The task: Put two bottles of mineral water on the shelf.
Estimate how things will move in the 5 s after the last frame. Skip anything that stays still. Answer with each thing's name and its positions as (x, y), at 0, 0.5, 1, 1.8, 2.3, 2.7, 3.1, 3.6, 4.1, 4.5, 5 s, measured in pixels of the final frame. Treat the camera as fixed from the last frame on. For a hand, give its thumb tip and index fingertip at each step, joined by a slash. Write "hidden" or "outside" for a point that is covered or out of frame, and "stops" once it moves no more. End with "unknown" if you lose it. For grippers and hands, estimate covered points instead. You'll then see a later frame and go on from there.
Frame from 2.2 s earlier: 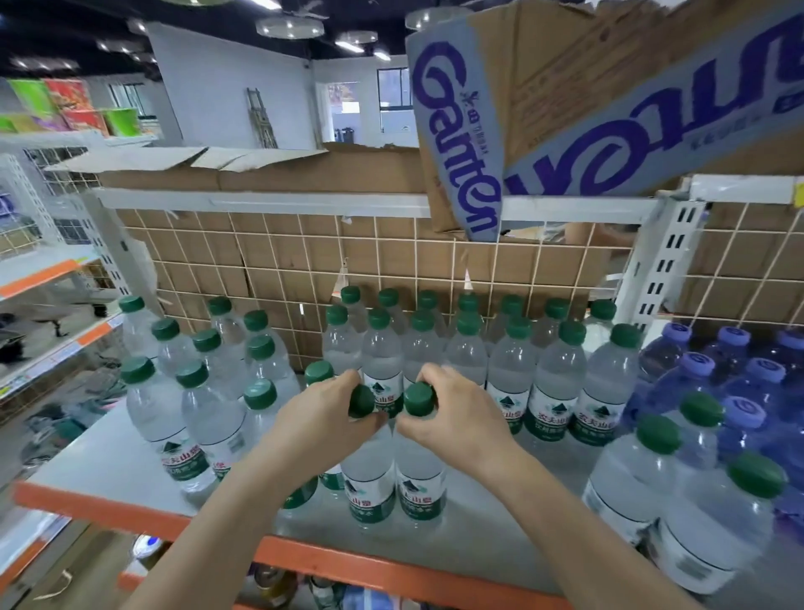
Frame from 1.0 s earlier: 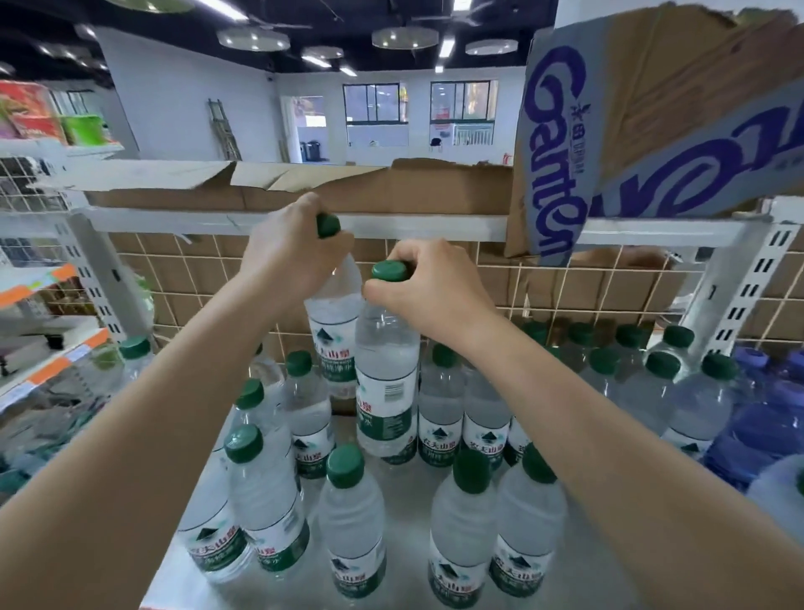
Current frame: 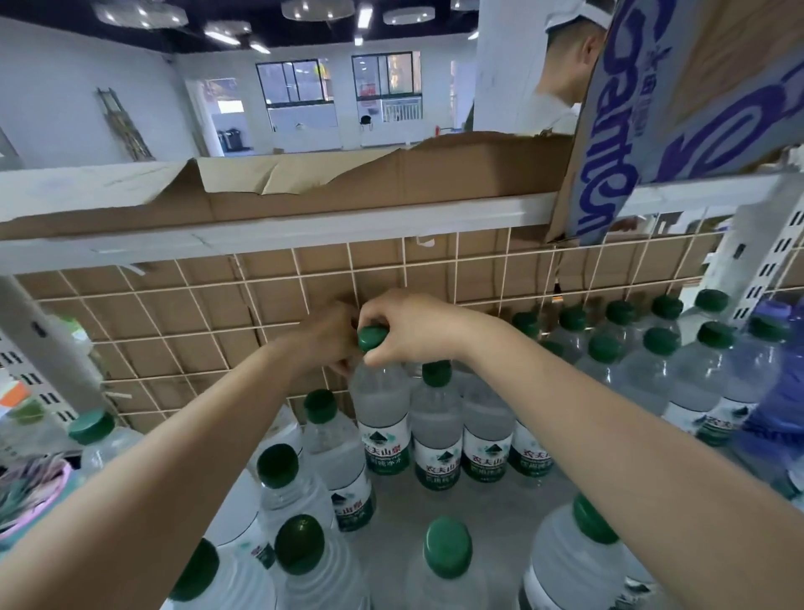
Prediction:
green-capped water bottle: (382, 409) (387, 436) (411, 453) stops
green-capped water bottle: (281, 431) (281, 431) (263, 438) (314, 367) stops
green-capped water bottle: (338, 465) (338, 465) (337, 478) (329, 442) (326, 444) (324, 456) (303, 466) stops
green-capped water bottle: (241, 522) (241, 522) (241, 522) (241, 522) (241, 522) (241, 522) (220, 529) (213, 499) (235, 433) (248, 402) (247, 395)
green-capped water bottle: (295, 503) (295, 503) (295, 503) (295, 503) (295, 503) (295, 503) (295, 503) (279, 515) (262, 478) (258, 463) (256, 460)
left hand: (348, 343)/(355, 341) (352, 358)/(358, 364) (289, 405)/(271, 396) (317, 355)/(325, 337) (317, 354)/(317, 330) (295, 373)/(291, 356) (234, 461)/(225, 452) (221, 449)/(207, 440) (256, 377)/(249, 378) (254, 364)/(260, 363) (251, 351)/(256, 366)
right hand: (359, 359)/(364, 343) (376, 399)/(365, 373) (297, 446)/(310, 406) (312, 404)/(313, 367) (307, 400)/(316, 378) (307, 405)/(313, 384) (288, 473)/(281, 437) (258, 494)/(268, 463) (235, 436)/(246, 405) (266, 411)/(250, 407) (232, 406)/(254, 382)

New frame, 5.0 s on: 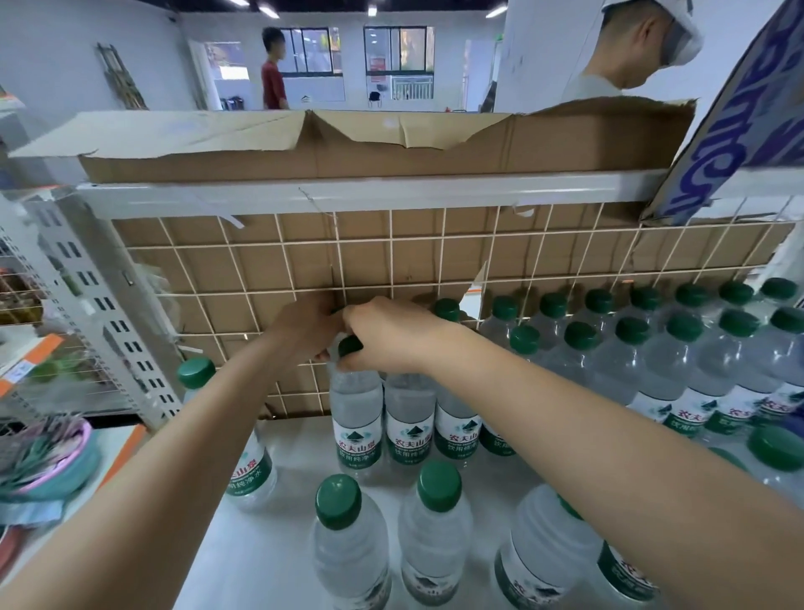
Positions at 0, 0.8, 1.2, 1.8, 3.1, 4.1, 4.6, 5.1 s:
green-capped water bottle: (335, 352) (349, 337) stops
green-capped water bottle: (357, 413) (354, 384) stops
green-capped water bottle: (350, 550) (350, 550) (353, 546) (359, 467) (358, 458) stops
green-capped water bottle: (435, 535) (435, 535) (430, 530) (416, 454) stops
green-capped water bottle: (235, 443) (235, 443) (235, 443) (235, 443) (235, 443) (374, 565) (474, 525) (460, 494)
green-capped water bottle: (543, 553) (543, 553) (543, 553) (543, 553) (543, 553) (557, 536) (548, 500) (537, 471)
left hand: (336, 311)/(341, 325) (336, 460)/(338, 439) (399, 542)/(367, 488) (387, 439)/(365, 401) (254, 434)/(166, 416) (422, 564)/(352, 549) (511, 549)/(461, 512) (498, 567)/(468, 521)
right hand: (334, 360)/(348, 339) (364, 505)/(387, 396) (395, 496)/(399, 483) (395, 404)/(396, 389) (402, 464)/(445, 397) (518, 587)/(539, 528) (527, 565)/(546, 505) (515, 531)/(540, 476)

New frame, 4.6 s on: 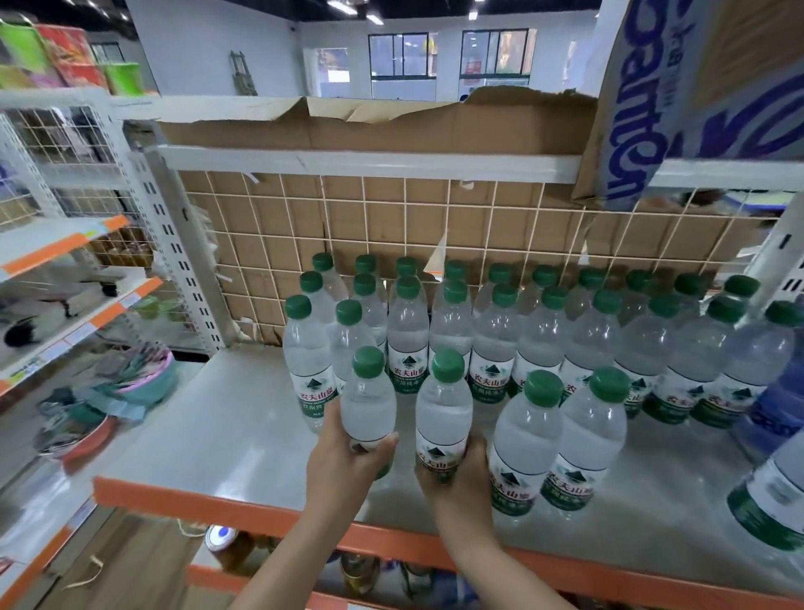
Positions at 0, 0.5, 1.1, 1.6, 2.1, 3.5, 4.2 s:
green-capped water bottle: (369, 413) (380, 404) (412, 370) (407, 372) (402, 372) stops
green-capped water bottle: (443, 418) (449, 401) (460, 375) (456, 378) (450, 378) stops
green-capped water bottle: (525, 444) (525, 444) (525, 444) (525, 444) (525, 444) (524, 412) (519, 400)
green-capped water bottle: (585, 440) (585, 440) (585, 440) (585, 440) (585, 440) (597, 414) (571, 399)
left hand: (397, 439)/(362, 401) (399, 466)/(382, 424) (424, 422)/(386, 392) (429, 448)/(393, 409) (411, 432)/(386, 423) (542, 450)/(522, 408) (544, 451)/(496, 414)
right hand: (417, 464)/(446, 426) (421, 444)/(456, 410) (433, 414)/(461, 381) (428, 415)/(457, 398) (422, 420)/(458, 390) (575, 444)/(590, 402) (556, 451)/(569, 396)

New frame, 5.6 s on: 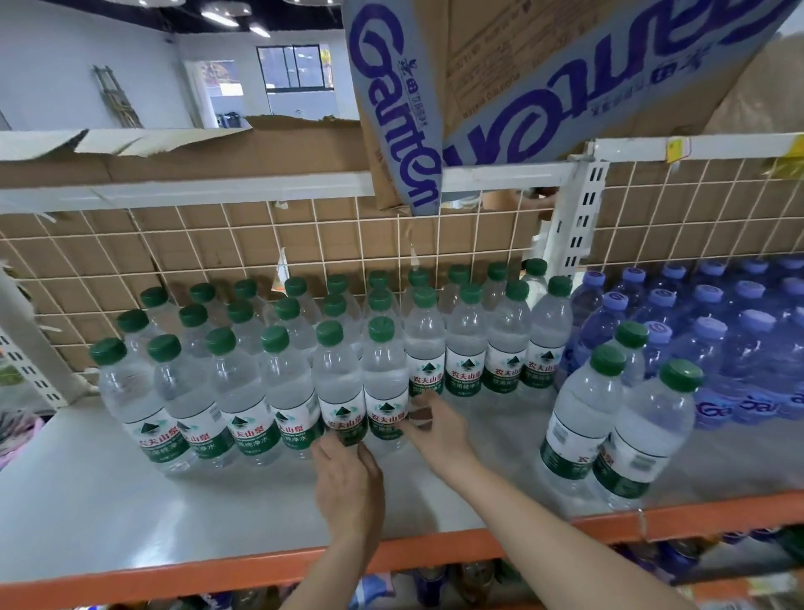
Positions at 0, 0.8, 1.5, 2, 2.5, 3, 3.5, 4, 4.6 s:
green-capped water bottle: (582, 418) (575, 405) (482, 400) (442, 397) (436, 388) (440, 391) (428, 378) (428, 377) (434, 372)
green-capped water bottle: (646, 434) (641, 416) (566, 422) (499, 396) (483, 392) (485, 384) (472, 374) (473, 371) (495, 353)
left hand: (360, 444)/(343, 440) (621, 431)/(565, 389) (513, 426)/(487, 391) (476, 436)/(453, 395) (478, 436)/(434, 394) (471, 439)/(433, 425) (452, 424)/(415, 405) (455, 423)/(417, 406) (517, 337)/(480, 301)
right hand: (398, 419)/(408, 404) (597, 421)/(619, 384) (566, 447)/(602, 412) (490, 435)/(522, 402) (476, 449)/(493, 405) (485, 439)/(497, 398) (471, 424)/(484, 386) (472, 416)/(484, 385) (599, 372)/(663, 344)

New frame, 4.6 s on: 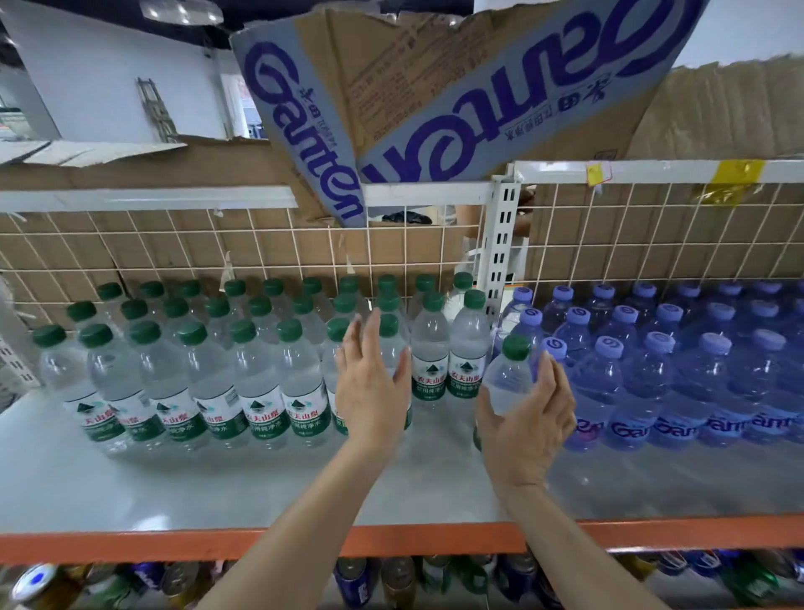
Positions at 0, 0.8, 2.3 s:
green-capped water bottle: (505, 390) (440, 372) (430, 373)
right hand: (484, 382)/(546, 359) (425, 399)/(449, 362) (420, 404)/(437, 376)

